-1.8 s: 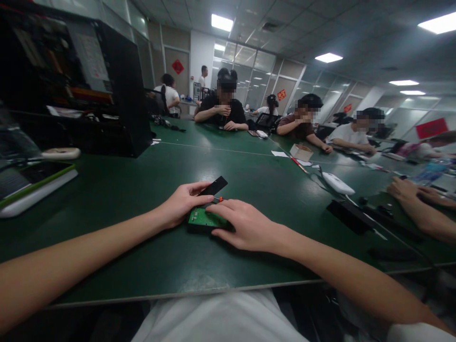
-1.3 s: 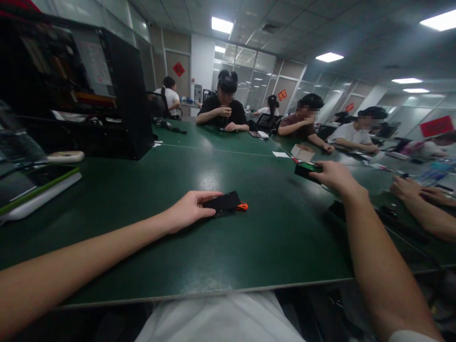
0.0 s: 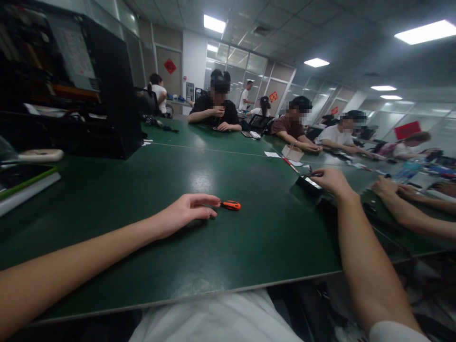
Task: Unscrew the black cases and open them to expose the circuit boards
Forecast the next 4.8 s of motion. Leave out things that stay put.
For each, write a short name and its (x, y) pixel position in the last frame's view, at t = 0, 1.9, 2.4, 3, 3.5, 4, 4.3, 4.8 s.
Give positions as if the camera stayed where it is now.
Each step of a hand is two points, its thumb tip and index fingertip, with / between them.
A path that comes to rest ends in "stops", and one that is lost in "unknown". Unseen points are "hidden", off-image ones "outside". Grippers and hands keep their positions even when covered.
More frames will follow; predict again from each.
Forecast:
black case lid: (312, 181) (307, 174) (313, 181) stops
orange and black screwdriver: (223, 204) (223, 204) (223, 204) (223, 204) (220, 201) (218, 199) (228, 176) (242, 181)
black case with green circuit board: (328, 207) (328, 207) (328, 207) (317, 214) (205, 223) (213, 228) stops
black case lid: (331, 200) (331, 200) (331, 200) (321, 201) (200, 203) (213, 217) stops
left hand: (215, 213)/(222, 202) (217, 215)/(223, 210) (218, 214)/(223, 211) (218, 213)/(223, 211) (219, 214)/(225, 202) (219, 230)/(225, 214) stops
right hand: (309, 176)/(313, 175) (303, 183)/(309, 182) (316, 180)/(323, 186) (322, 214)/(326, 213) (212, 240)/(218, 225) (227, 207)/(225, 200) (241, 172)/(242, 157) (249, 168)/(255, 150)

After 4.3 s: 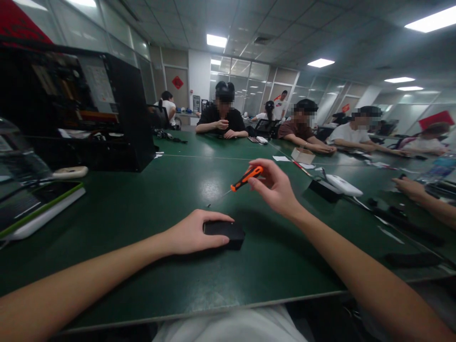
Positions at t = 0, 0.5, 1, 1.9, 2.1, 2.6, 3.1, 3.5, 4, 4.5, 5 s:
orange and black screwdriver: (236, 186) (249, 192) (239, 196) (239, 197) (239, 197) (239, 196) (240, 193) (240, 194) (241, 195) (241, 194) (234, 204)
right hand: (249, 181)/(249, 165) (256, 177)/(262, 159) (233, 211)/(242, 161) (236, 213)/(240, 161) (236, 208)/(240, 162) (237, 209)/(239, 161) (238, 205)/(241, 159) (237, 207)/(241, 160) (238, 206)/(240, 160) (238, 204)/(249, 154) (231, 216)/(239, 166)

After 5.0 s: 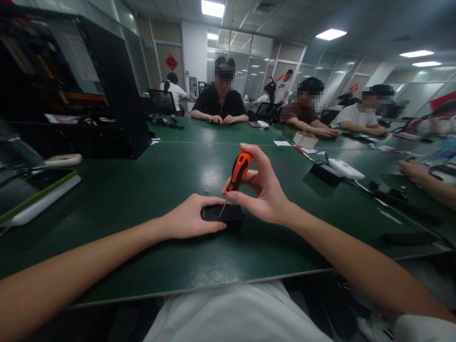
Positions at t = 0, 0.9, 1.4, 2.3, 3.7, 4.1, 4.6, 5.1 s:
orange and black screwdriver: (232, 186) (229, 191) (229, 192) (230, 191) (257, 186) stops
left hand: (225, 226)/(232, 211) (225, 225)/(232, 212) (226, 226)/(231, 213) (226, 225)/(233, 210) (224, 218)/(225, 205) stops
right hand: (229, 199)/(238, 145) (228, 206)/(233, 149) (228, 209)/(231, 154) (230, 207)/(232, 153) (260, 164)/(268, 167) (257, 167)/(266, 170) (260, 164)/(269, 168) (261, 164)/(270, 167)

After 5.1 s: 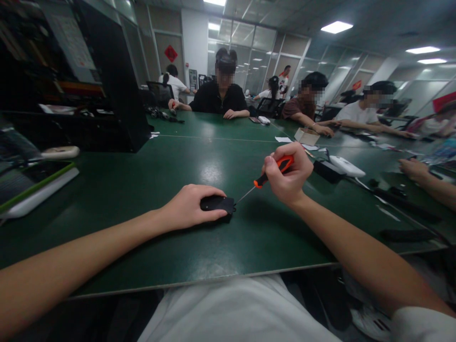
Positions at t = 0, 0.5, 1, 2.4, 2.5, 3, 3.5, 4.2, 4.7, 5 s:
orange and black screwdriver: (260, 181) (261, 181) (261, 181) (271, 196) (270, 194) (266, 192) (267, 197) (273, 195) (271, 199) (258, 205)
right hand: (264, 159)/(274, 162) (265, 158)/(274, 162) (267, 156)/(275, 161) (268, 203)/(277, 187) (267, 204)/(275, 189) (262, 199)/(271, 196) (260, 197)/(273, 205) (261, 198)/(289, 200) (268, 206)/(285, 199) (257, 210)/(272, 209)

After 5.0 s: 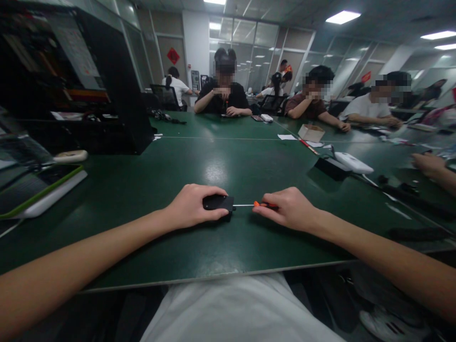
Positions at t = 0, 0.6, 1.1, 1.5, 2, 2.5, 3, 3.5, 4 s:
orange and black screwdriver: (259, 204) (255, 201) (238, 199) (237, 196) (233, 193) (237, 195) (248, 192) (234, 195) (232, 197)
black case lid: (218, 202) (219, 203) (218, 203) (217, 201) (218, 201) (218, 200) (216, 199) (203, 173) (201, 178)
left hand: (227, 212)/(227, 199) (227, 211)/(228, 199) (227, 211)/(228, 198) (226, 210)/(227, 196) (226, 212)/(227, 196) (227, 210)/(227, 195) (225, 208)/(227, 192) (204, 166)/(214, 175) (199, 175)/(213, 171)
right hand: (257, 210)/(273, 208) (252, 210)/(258, 205) (239, 202)/(242, 201) (240, 197)/(242, 196) (236, 197)/(237, 195) (237, 201)/(240, 200) (247, 196)/(245, 192) (240, 199)/(239, 192) (240, 200)/(236, 195)

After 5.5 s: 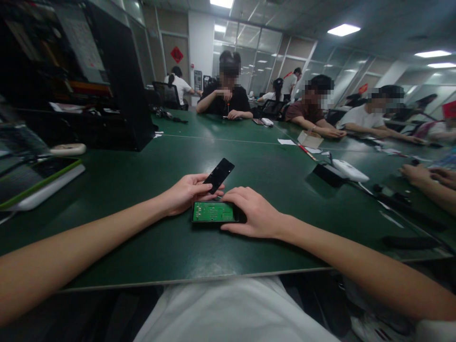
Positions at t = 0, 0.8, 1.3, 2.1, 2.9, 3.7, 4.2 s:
black case with green circuit board: (216, 214) (370, 189) hidden hidden (353, 201) stops
black case lid: (217, 176) (229, 189) (234, 195) (320, 170) (361, 191) (353, 189) (354, 189)
left hand: (215, 188)/(221, 181) (219, 195)/(226, 188) (225, 200)/(227, 193) (229, 216)/(237, 201) (226, 215)/(235, 210) (226, 217)/(235, 212) (228, 225)/(240, 213)
right hand: (224, 230)/(221, 202) (367, 192)/(381, 185) unknown

